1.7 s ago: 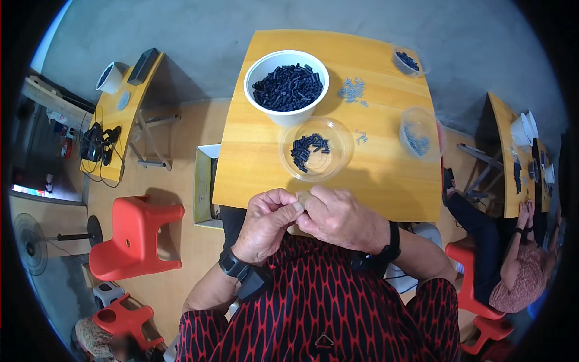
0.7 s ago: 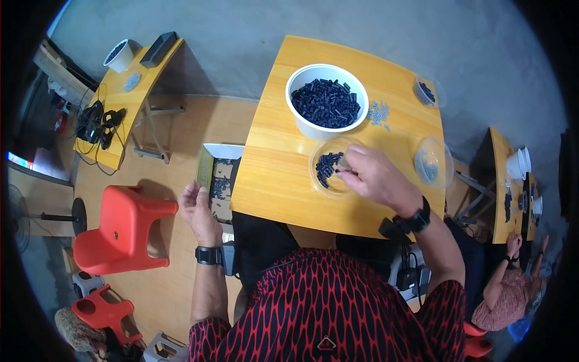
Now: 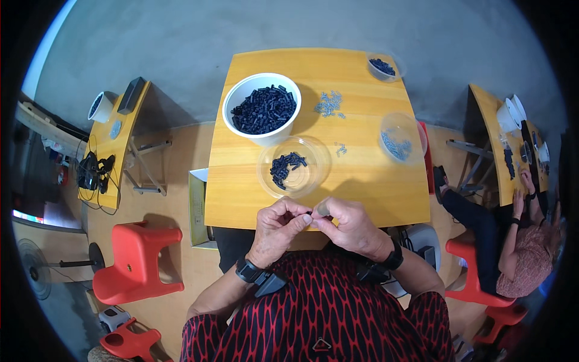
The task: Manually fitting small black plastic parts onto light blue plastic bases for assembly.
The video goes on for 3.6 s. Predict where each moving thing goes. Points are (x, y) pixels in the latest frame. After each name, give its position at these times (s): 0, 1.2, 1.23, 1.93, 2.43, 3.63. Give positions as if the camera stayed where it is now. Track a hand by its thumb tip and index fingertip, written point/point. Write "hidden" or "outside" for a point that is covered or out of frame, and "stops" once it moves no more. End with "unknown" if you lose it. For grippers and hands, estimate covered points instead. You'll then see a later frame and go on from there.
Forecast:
small black plastic sleeve: (309, 214) (311, 219) (311, 219) (301, 221) (301, 221) (294, 216)
tiny light blue plastic piece: hidden hidden hidden (305, 221) hidden (295, 216)
left hand: (308, 218)/(308, 211) (310, 222)/(310, 218) (310, 222)/(310, 218) (301, 226)/(300, 221) (302, 224)/(300, 222) (291, 218)/(291, 215)
right hand: (316, 220)/(321, 217) (352, 165)/(354, 163) (352, 166)/(354, 164) (309, 219)/(313, 216) (306, 218)/(306, 214) (297, 213)/(298, 208)

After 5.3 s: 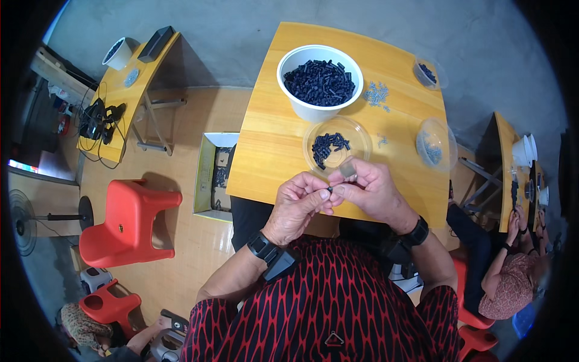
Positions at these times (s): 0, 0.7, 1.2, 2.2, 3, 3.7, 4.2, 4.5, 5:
small black plastic sleeve: (328, 190) (329, 189) (326, 191) (321, 193) (315, 194) (305, 186) (308, 183) (325, 188) (330, 192)
small black plastic cap: hidden hidden hidden hidden hidden hidden (336, 166) (340, 186) (336, 190)
tiny light blue plastic piece: hidden hidden hidden hidden (316, 193) (305, 184) (310, 182) hidden hidden
left hand: (325, 191)/(325, 188) (326, 193)/(324, 187) (325, 194)/(322, 191) (315, 187)/(314, 186) (315, 199)/(313, 196) (303, 188)/(303, 183) (304, 187)/(305, 181) (321, 191)/(323, 187) (327, 195)/(328, 191)
right hand: (338, 185)/(333, 179) (337, 183)/(333, 177) (335, 186)/(332, 185) (331, 204)/(333, 198) (352, 157)/(355, 156) (339, 152)/(343, 152) (342, 169)/(342, 167) (348, 185)/(341, 180) (345, 187)/(341, 184)

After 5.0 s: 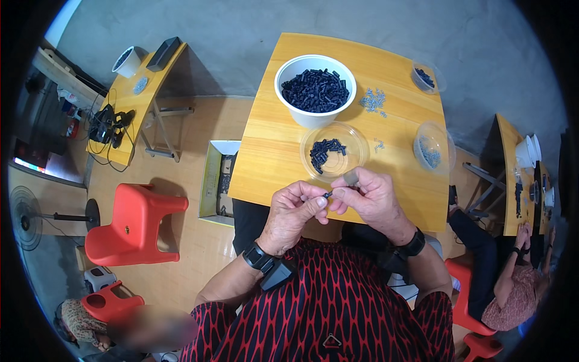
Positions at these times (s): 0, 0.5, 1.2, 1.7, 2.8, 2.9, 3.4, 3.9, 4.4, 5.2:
small black plastic sleeve: (325, 195) (323, 196) (324, 193) (324, 192) (211, 175) (205, 174) hidden hidden hidden hidden
small black plastic cap: (330, 193) (326, 194) (326, 191) (326, 189) (211, 173) (204, 172) hidden hidden hidden hidden
small black plastic sleeve: hidden hidden hidden hidden hidden hidden hidden (330, 161) (339, 182) (330, 220)
left hand: (322, 198)/(323, 194) (321, 200)/(321, 196) (318, 196)/(317, 194) (316, 192)/(320, 190) (225, 174)/(225, 174) (210, 178)/(206, 175) (210, 185)/(203, 183) (285, 177)/(285, 170) (334, 184)/(334, 177) (329, 220)/(328, 215)
right hand: (339, 190)/(335, 188) (334, 191)/(334, 192) (324, 191)/(325, 193) (323, 206)/(334, 194) (355, 154)/(353, 149) (354, 152)/(350, 151) (339, 157)/(338, 156) (335, 164)/(340, 159) (353, 187)/(351, 180) (388, 160)/(387, 156)

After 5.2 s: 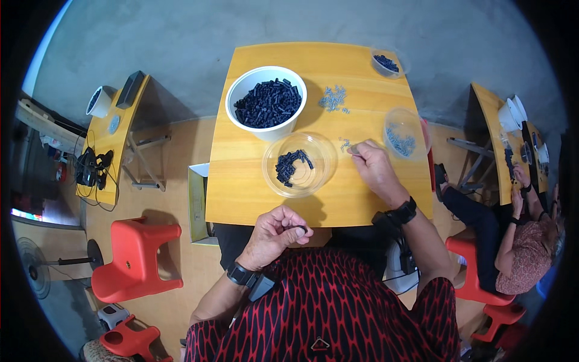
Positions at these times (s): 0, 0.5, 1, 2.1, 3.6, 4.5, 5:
small black plastic sleeve: (304, 229) (299, 225) (299, 218) (300, 209) (303, 213) (281, 200) (281, 200)
tiny light blue plastic piece: hidden hidden hidden (306, 204) (304, 212) (283, 199) (282, 198)
left hand: (302, 229)/(301, 224) (297, 226)/(293, 221) (295, 217)/(295, 213) (292, 211)/(295, 206) (299, 213)/(297, 211) (279, 204)/(280, 199) (279, 203)/(280, 198)
right hand: (357, 156)/(356, 152) (357, 164)/(359, 164) (360, 166)/(362, 163) (314, 199)/(313, 201) (310, 215)/(309, 212) (311, 173)/(311, 170) (315, 159)/(318, 159)

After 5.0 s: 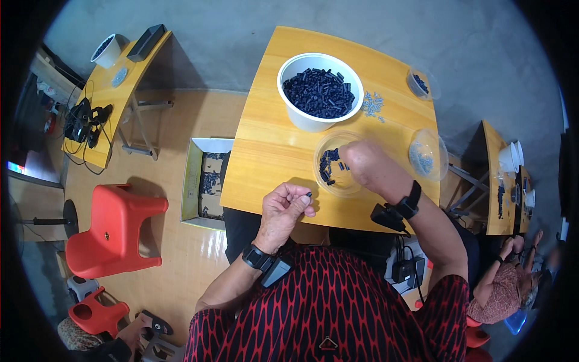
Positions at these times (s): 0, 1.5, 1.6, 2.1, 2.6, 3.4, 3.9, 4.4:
small black plastic sleeve: (308, 195) (307, 197) (312, 199) (324, 205) (327, 206) (329, 205) (329, 209) (329, 201)
small black plastic cap: hidden (347, 169) (337, 186) (331, 202) stops
left hand: (307, 198)/(307, 192) (304, 198)/(305, 193) (306, 200)/(309, 196) (318, 207)/(322, 203) (320, 208)/(325, 203) (322, 207)/(328, 202) stops
right hand: (349, 160)/(351, 160) (351, 173)/(353, 170) (343, 188)/(342, 185) (339, 199)/(332, 194) (340, 200)/(334, 195) (341, 200)/(338, 197) (341, 204)/(334, 205) (340, 214)/(337, 192)

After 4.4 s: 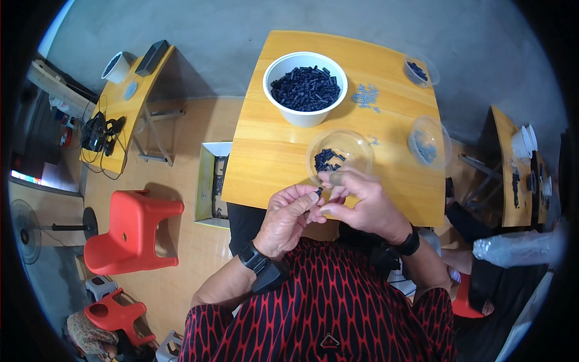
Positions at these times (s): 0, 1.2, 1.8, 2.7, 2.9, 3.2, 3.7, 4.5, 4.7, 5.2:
small black plastic sleeve: (318, 193) (281, 181) hidden hidden hidden hidden hidden hidden hidden hidden
small black plastic cap: (320, 189) (283, 179) hidden hidden hidden hidden hidden hidden hidden hidden
pinch of light blue plastic pieces: hidden hidden hidden hidden (431, 140) (433, 141) (435, 138) (419, 138) (415, 138) (397, 145)
left hand: (311, 195)/(318, 193) (274, 184)/(275, 182) (202, 188)/(204, 191) (205, 193)/(209, 195) stops
right hand: (328, 205)/(323, 182) (315, 214)/(315, 184) (386, 186)/(390, 185) (426, 149)/(427, 142) (431, 147)/(431, 139) (436, 142)/(436, 134) (440, 137)/(439, 133) (415, 149)/(416, 135) (415, 144)/(416, 135) (397, 150)/(397, 147)

